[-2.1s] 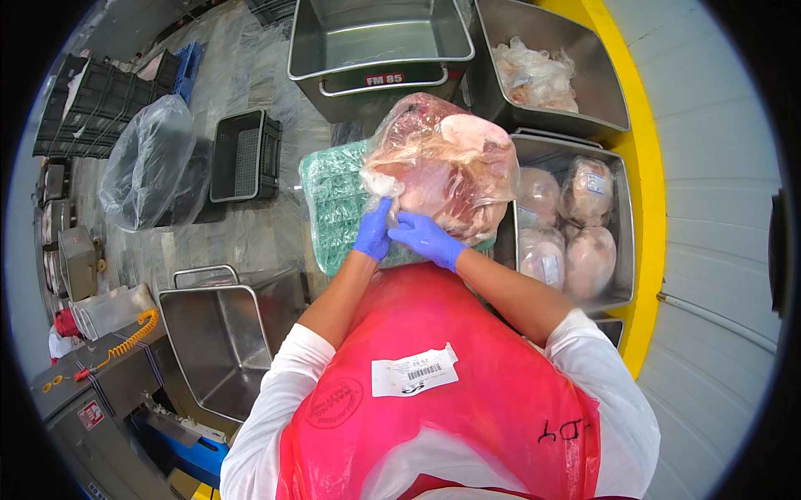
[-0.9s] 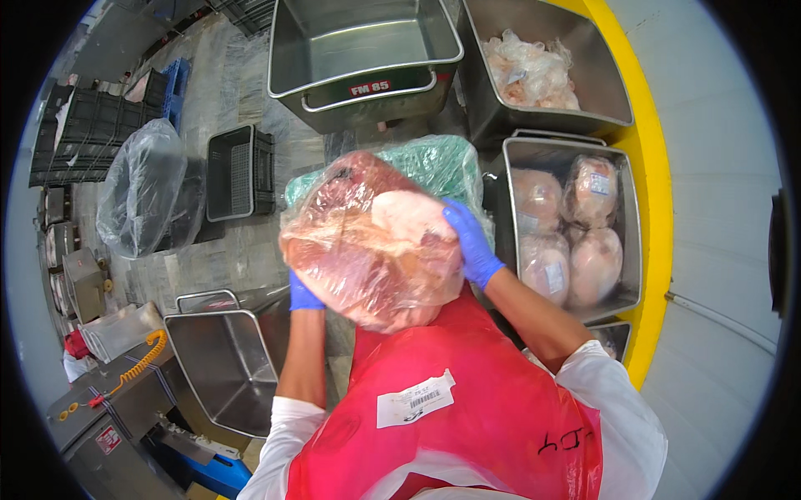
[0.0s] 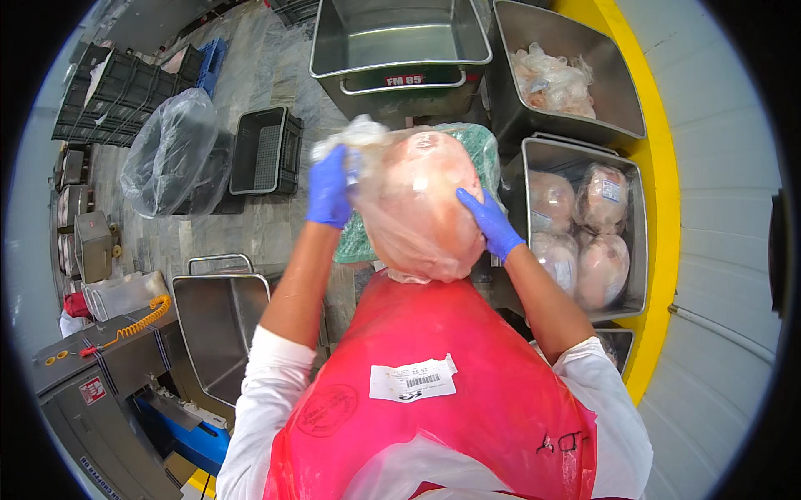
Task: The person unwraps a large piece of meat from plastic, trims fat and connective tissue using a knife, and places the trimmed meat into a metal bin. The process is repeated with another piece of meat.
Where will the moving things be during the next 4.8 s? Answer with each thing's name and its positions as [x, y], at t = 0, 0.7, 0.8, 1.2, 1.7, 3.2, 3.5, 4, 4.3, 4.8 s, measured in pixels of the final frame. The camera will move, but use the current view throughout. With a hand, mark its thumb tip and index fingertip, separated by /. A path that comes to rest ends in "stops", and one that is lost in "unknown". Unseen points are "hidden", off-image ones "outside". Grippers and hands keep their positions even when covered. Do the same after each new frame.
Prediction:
large raw ham: [425, 204] [444, 206] [433, 205] [436, 205] [447, 206] [463, 156] [456, 159] [460, 143] [452, 160] [444, 160]
clear plastic meat wrap: [376, 181] [345, 211] [360, 215] [384, 227] [387, 217] [376, 176] [349, 210] [345, 197] [339, 202] [339, 209]
left hand: [343, 149]/[349, 145] [304, 184]/[303, 188] [347, 193]/[342, 194] [391, 223]/[393, 222] [385, 197]/[392, 198] [339, 166]/[360, 163] [254, 225]/[267, 217] [235, 217]/[246, 206] [232, 210]/[247, 197] [243, 240]/[248, 232]
right hand: [460, 191]/[457, 188] [458, 220]/[488, 187] [437, 211]/[457, 172] [449, 208]/[465, 177] [485, 187]/[503, 178] [516, 140]/[505, 142] [516, 161]/[505, 162] [460, 199]/[467, 197] [451, 250]/[460, 251] [463, 181]/[475, 167]

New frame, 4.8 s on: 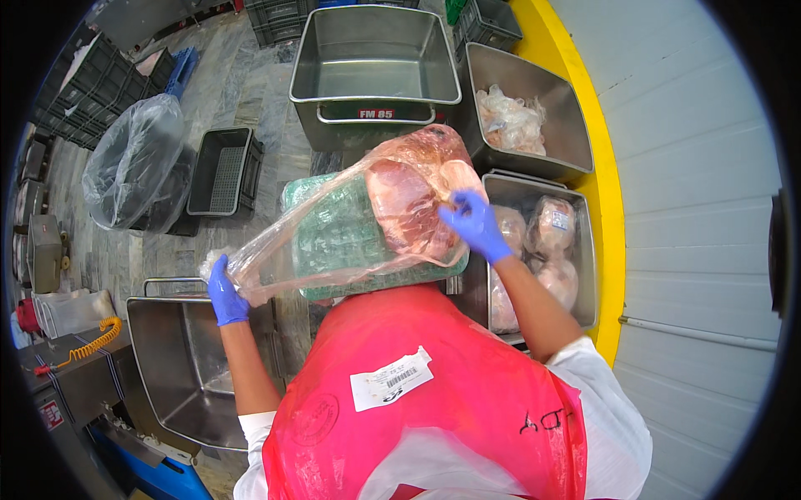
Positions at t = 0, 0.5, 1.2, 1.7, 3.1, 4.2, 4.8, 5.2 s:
large raw ham: [423, 191] [437, 192] [428, 188] [431, 189] [415, 194] [412, 225] stops
clear plastic meat wrap: [325, 231] [340, 234] [345, 246] [357, 248] [381, 204] [356, 244] [371, 233] [368, 235]
left hand: [222, 257]/[226, 249] [233, 261]/[227, 252] [251, 281]/[245, 277] [274, 286]/[271, 280] [372, 187]/[361, 194] [309, 244]/[304, 253] [355, 222]/[346, 224] [339, 247]/[326, 243]
right hand: [442, 211]/[451, 199] [509, 187]/[511, 190] [463, 191]/[467, 185] [456, 201]/[466, 201] [444, 152]/[447, 152] [481, 239]/[485, 233] [454, 190]/[459, 172] [453, 165]/[454, 164]

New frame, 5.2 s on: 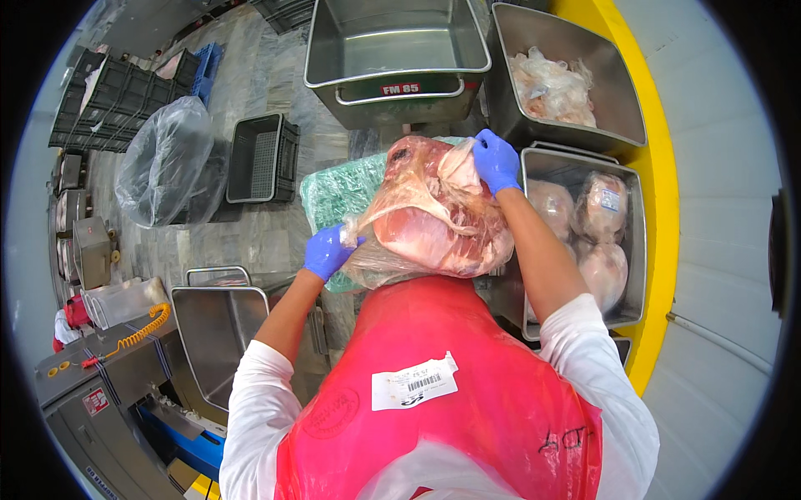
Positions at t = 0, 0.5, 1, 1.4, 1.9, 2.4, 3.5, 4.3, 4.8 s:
large raw ham: [441, 206] [443, 204] [442, 210] [434, 212] [434, 212] [428, 219] [421, 186] [407, 188] [412, 187]
clear plastic meat wrap: [388, 225] [358, 222] [382, 228] [390, 231] [392, 213] [389, 221] [358, 264] [357, 245] [359, 240]
left hand: [361, 237]/[349, 234] [325, 204]/[330, 201] [361, 227]/[376, 229] [364, 246]/[374, 247] [364, 228]/[377, 223] [359, 223]/[372, 213] [299, 265]/[303, 257] [369, 216]/[361, 205] [379, 210]/[373, 207]
right hand: [476, 142]/[478, 141] [397, 206]/[407, 176] [491, 181]/[510, 163] [507, 234]/[508, 239] [501, 181]/[492, 166] [489, 187]/[484, 172] [452, 198]/[479, 165] [433, 177]/[440, 170] [437, 156]/[443, 152]

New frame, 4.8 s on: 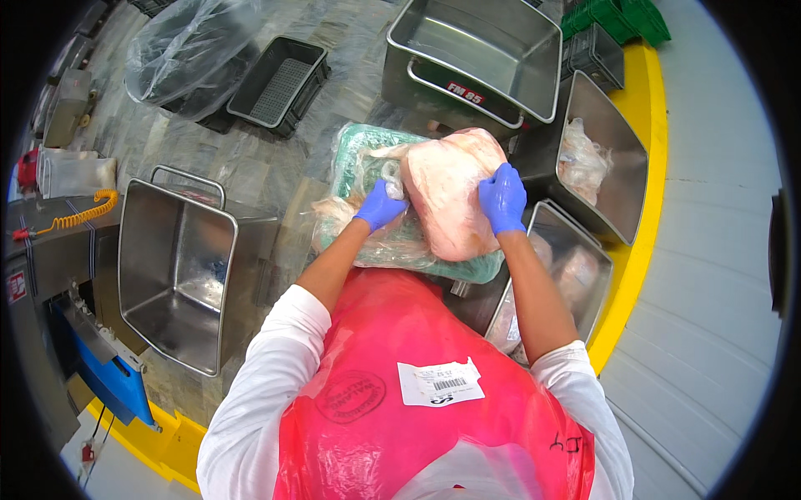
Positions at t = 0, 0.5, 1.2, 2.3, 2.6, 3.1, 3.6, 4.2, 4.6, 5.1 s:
large raw ham: [453, 191] [456, 191] [458, 190] [452, 193] [449, 198] [451, 196] [451, 193] [446, 190] [445, 191] [436, 196]
clear plastic meat wrap: [373, 215] [376, 223] [387, 216] [385, 220] [386, 219] [382, 217] [384, 228] [377, 222] [376, 223] [387, 214]
left hand: [403, 195]/[395, 188] [417, 210]/[420, 208] [407, 199]/[410, 194] [397, 202]/[398, 200] [399, 207]/[400, 202] [396, 205]/[396, 204] [397, 202]/[398, 202] [395, 198]/[392, 201] [389, 200]/[389, 199] [379, 180]/[389, 180]
right hand: [492, 178]/[497, 176] [493, 191]/[500, 188] [507, 167]/[510, 165] [510, 194]/[512, 187] [466, 128]/[470, 128] [476, 122]/[482, 125] [512, 227]/[513, 222] [509, 209]/[506, 207] [508, 200]/[501, 197] [494, 229]/[488, 229]

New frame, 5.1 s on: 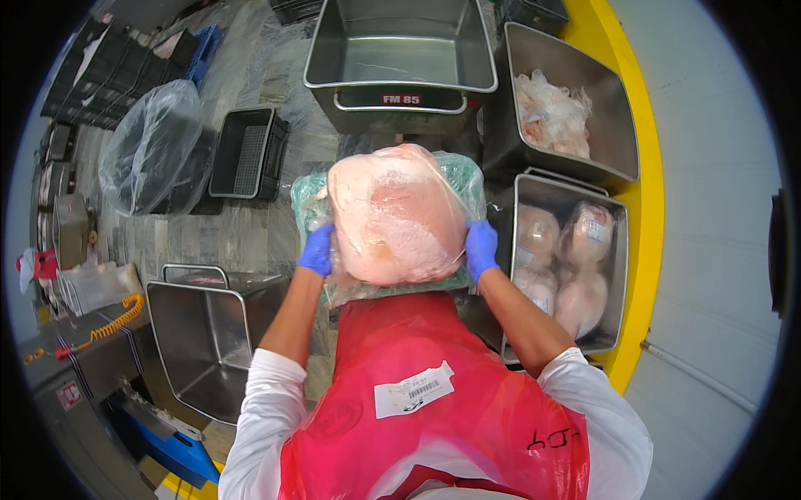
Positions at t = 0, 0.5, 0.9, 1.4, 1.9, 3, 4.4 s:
large raw ham: [397, 215] [407, 216] [460, 225] [461, 226] [430, 219] [383, 240] [367, 243]
clear plastic meat wrap: [357, 250] [353, 221] [437, 235] [437, 235] [399, 225] [350, 259] [331, 268]
left hand: [336, 222]/[348, 218] [374, 200]/[381, 193] [485, 232]/[490, 224] [475, 219]/[478, 212] [406, 244]/[401, 245] [351, 245]/[353, 221] [326, 278]/[322, 270]
right hand: [469, 224]/[466, 225] [457, 232]/[441, 232] [510, 213]/[481, 206] [503, 221]/[471, 212] [472, 268]/[442, 270] [378, 181]/[398, 161] [418, 205]/[406, 205]

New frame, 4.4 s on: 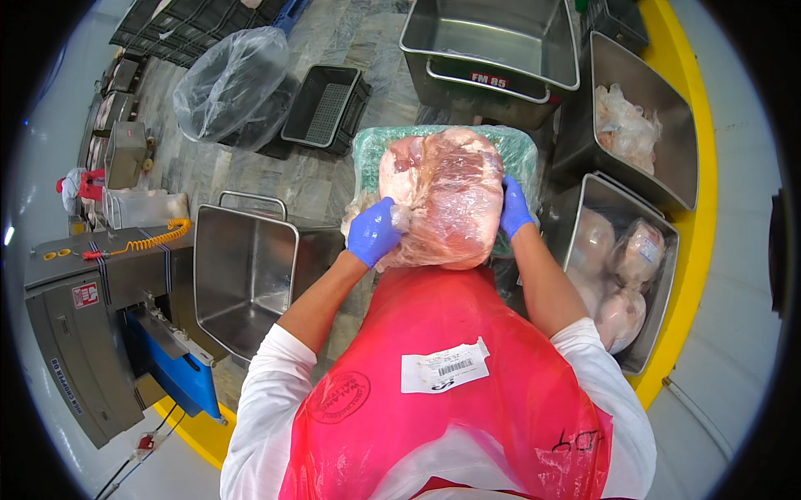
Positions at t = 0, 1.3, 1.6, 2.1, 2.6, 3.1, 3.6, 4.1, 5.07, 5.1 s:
large raw ham: [444, 197] [448, 192] [444, 188] [442, 180] [464, 187] [466, 192] [463, 192] [457, 192] stops
clear plastic meat wrap: [403, 212] [400, 191] [402, 194] [412, 197] [430, 190] [441, 198] [436, 194] [431, 184] stops
left hand: [397, 220]/[394, 211] [373, 154]/[371, 159] [367, 165]/[365, 171] [390, 160]/[390, 166] [404, 148]/[401, 142] [432, 204]/[425, 170] [422, 193]/[420, 163] [419, 189]/[420, 158] [413, 212]/[417, 194] [413, 213]/[418, 195]
right hand: [498, 176]/[487, 173] [510, 176]/[499, 182] [511, 157]/[508, 172] [508, 145]/[517, 163] [540, 139]/[538, 152] [497, 132]/[497, 143] [514, 161]/[496, 157] [505, 181]/[495, 181] [513, 178]/[502, 181] [515, 177]/[505, 182]

